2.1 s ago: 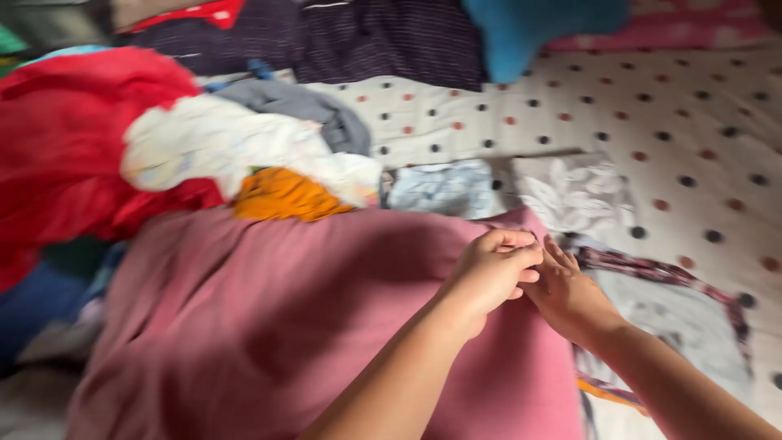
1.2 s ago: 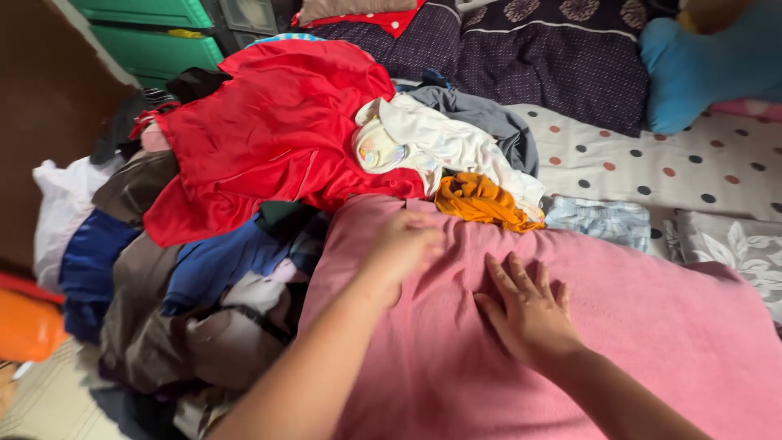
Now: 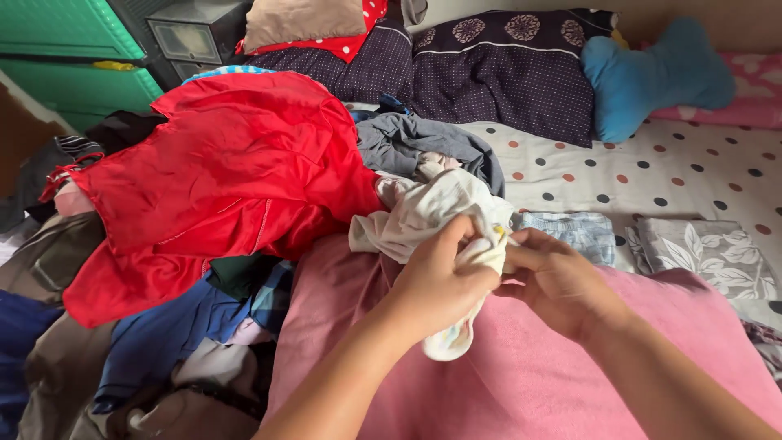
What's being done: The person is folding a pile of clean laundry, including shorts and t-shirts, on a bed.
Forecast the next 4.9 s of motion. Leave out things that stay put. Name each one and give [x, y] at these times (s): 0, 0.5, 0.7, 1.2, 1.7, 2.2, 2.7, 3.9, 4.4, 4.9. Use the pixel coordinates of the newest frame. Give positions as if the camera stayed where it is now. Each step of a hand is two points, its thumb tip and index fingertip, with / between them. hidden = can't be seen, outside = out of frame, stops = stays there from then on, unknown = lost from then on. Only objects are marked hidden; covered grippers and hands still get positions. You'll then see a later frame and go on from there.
cream floral-print garment: [440, 226] [453, 292] [478, 333] [478, 326] [475, 332] [484, 326] [484, 307] [440, 302] [448, 276] [481, 235]
left hand: [493, 264]/[492, 239] [333, 270]/[316, 266] [486, 288]/[439, 246] [459, 267]/[481, 254] [430, 316]/[431, 294] [438, 339]/[446, 313] [430, 214]/[472, 205] [372, 335]/[336, 284] [382, 366]/[353, 326] [371, 277]/[393, 224]
right hand: [504, 247]/[501, 242] [661, 232]/[673, 247] [574, 256]/[569, 257] [560, 324]/[571, 253] [583, 284]/[545, 283] [596, 265]/[564, 259] [513, 329]/[537, 334] [540, 331]/[508, 282] [557, 385]/[533, 340] [551, 281]/[523, 222]

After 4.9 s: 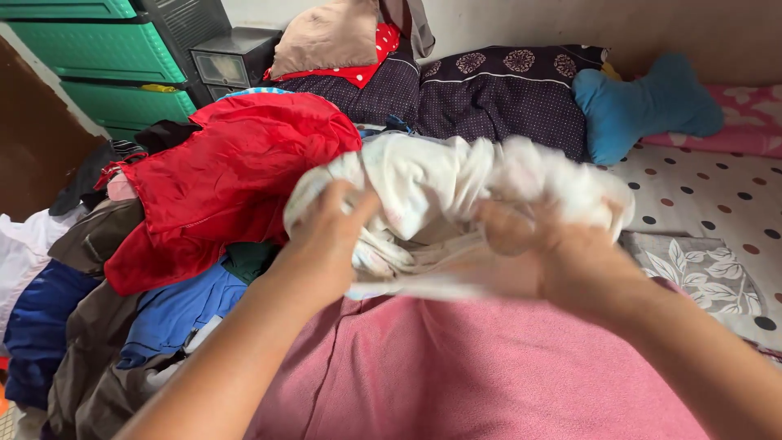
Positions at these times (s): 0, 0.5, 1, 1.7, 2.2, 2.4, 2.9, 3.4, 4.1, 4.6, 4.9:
cream floral-print garment: [446, 214] [409, 269] [423, 268] [429, 285] [434, 290] [445, 290] [441, 291] [441, 292] [469, 330] [417, 264] [429, 290]
left hand: [354, 252]/[374, 206] [354, 316]/[332, 315] [332, 308]/[335, 294] [347, 323]/[400, 274] [365, 329]/[418, 277] [374, 324]/[432, 283] [412, 280]/[401, 244] [368, 255]/[385, 256] [436, 278]/[486, 222] [288, 255]/[325, 203] [277, 270]/[291, 222]
right hand: [517, 265]/[494, 215] [524, 322]/[525, 310] [529, 306]/[554, 313] [479, 273]/[495, 289] [481, 274]/[472, 274] [481, 282]/[481, 208] [483, 263]/[469, 253] [475, 291]/[489, 255] [440, 256]/[429, 251] [497, 287]/[474, 262] [577, 371]/[553, 353]

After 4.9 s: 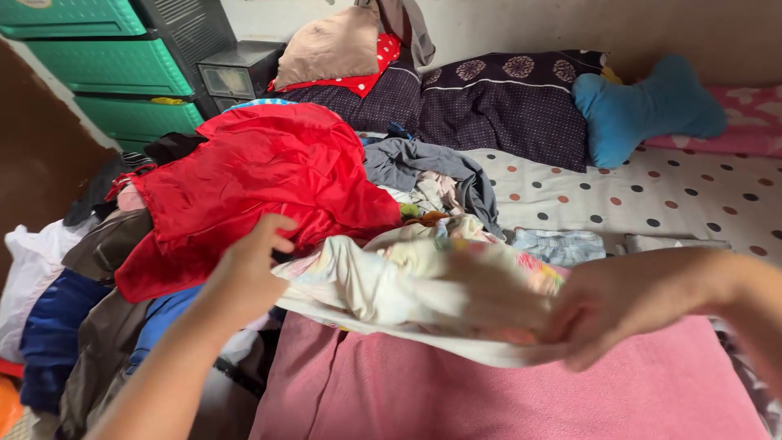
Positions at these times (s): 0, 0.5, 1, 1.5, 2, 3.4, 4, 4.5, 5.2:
cream floral-print garment: [428, 291] [476, 281] [442, 211] [461, 289] [453, 296] [455, 323] [463, 329] [458, 325] [436, 135]
left hand: [279, 271]/[293, 225] [382, 358]/[418, 311] [301, 191]/[306, 185] [333, 352]/[344, 352] [386, 280]/[366, 268] [304, 265]/[337, 301] [310, 323]/[324, 324] [297, 275]/[332, 308] [177, 90]/[209, 71]
right hand: [573, 371]/[552, 354] [580, 262]/[594, 212] [633, 216]/[641, 227] [584, 325]/[605, 340] [520, 303]/[512, 292] [564, 310]/[572, 297] [614, 312]/[606, 328] [633, 256]/[610, 264] [728, 157]/[707, 126]

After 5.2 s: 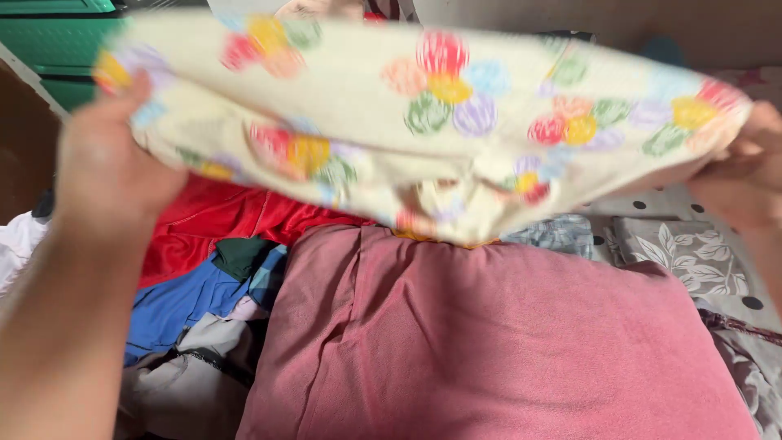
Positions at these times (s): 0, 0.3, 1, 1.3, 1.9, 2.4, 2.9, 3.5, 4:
cream floral-print garment: [422, 122] [438, 256] [383, 289] [413, 296] [412, 286] [399, 311] [410, 271] [430, 295] [423, 260]
left hand: [144, 77]/[179, 56] [223, 257]/[250, 247] [496, 324]/[502, 282] [424, 235]/[424, 234] [368, 251]/[337, 258] [432, 266]/[405, 254] [228, 164]/[237, 176] [430, 233]/[451, 198] [355, 186]/[369, 169]
right hand: [712, 141]/[692, 110] [680, 249]/[659, 244] [553, 237]/[500, 207] [576, 242]/[545, 237] [644, 222]/[638, 215] [458, 305]/[448, 267] [574, 228]/[570, 231] [461, 222]/[440, 218] [588, 113]/[550, 131]

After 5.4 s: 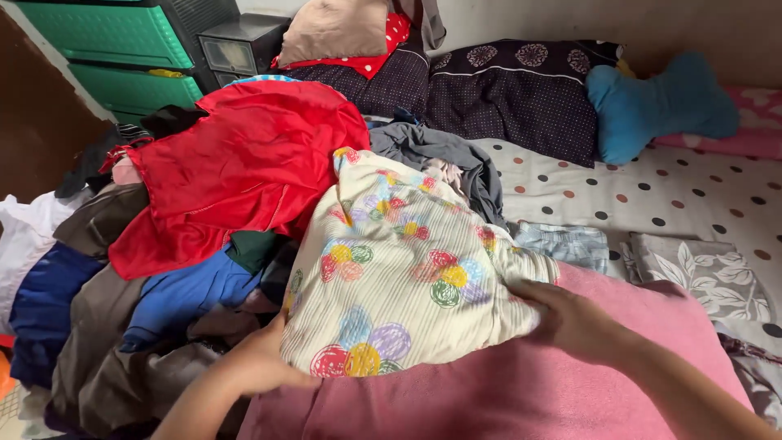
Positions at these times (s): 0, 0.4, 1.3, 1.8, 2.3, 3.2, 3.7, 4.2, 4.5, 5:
cream floral-print garment: [403, 269] [404, 220] [448, 194] [398, 210] [443, 235] [411, 204] [406, 210] [403, 200] [408, 115] [412, 251]
left hand: [316, 379]/[290, 301] [257, 234]/[267, 215] [284, 155]/[260, 166] [470, 248]/[452, 232] [441, 183]/[414, 154] [358, 179]/[314, 143] [231, 153]/[233, 130] [244, 180]/[249, 163] [179, 56]/[175, 7] [198, 276]/[215, 250]
right hand: [520, 340]/[504, 279] [579, 221]/[569, 212] [659, 104]/[642, 123] [510, 184]/[495, 208] [547, 198]/[547, 167] [607, 170]/[588, 163] [632, 141]/[624, 140] [596, 215]/[569, 176] [664, 149]/[662, 114] [672, 289]/[652, 283]

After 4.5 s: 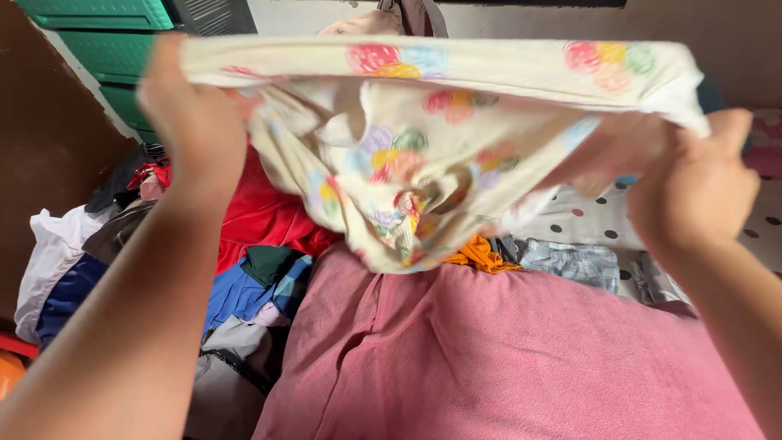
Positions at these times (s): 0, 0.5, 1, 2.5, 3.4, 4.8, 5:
cream floral-print garment: [415, 134] [418, 264] [414, 301] [445, 256] [493, 213] stops
red satin garment: [263, 208] [263, 208] [263, 208] [263, 208] [233, 162] [393, 281] [389, 275]
left hand: [210, 82]/[210, 39] [213, 284]/[230, 261] [224, 367]/[247, 336] [340, 267]/[345, 265] [379, 233]/[373, 232] [519, 437]/[513, 399] [474, 380]/[475, 356]
right hand: [658, 168]/[655, 135] [675, 305]/[655, 299] [699, 370]/[673, 361] [520, 178]/[515, 161] [385, 201]/[397, 198] [476, 349]/[483, 269] [488, 343]/[496, 290]

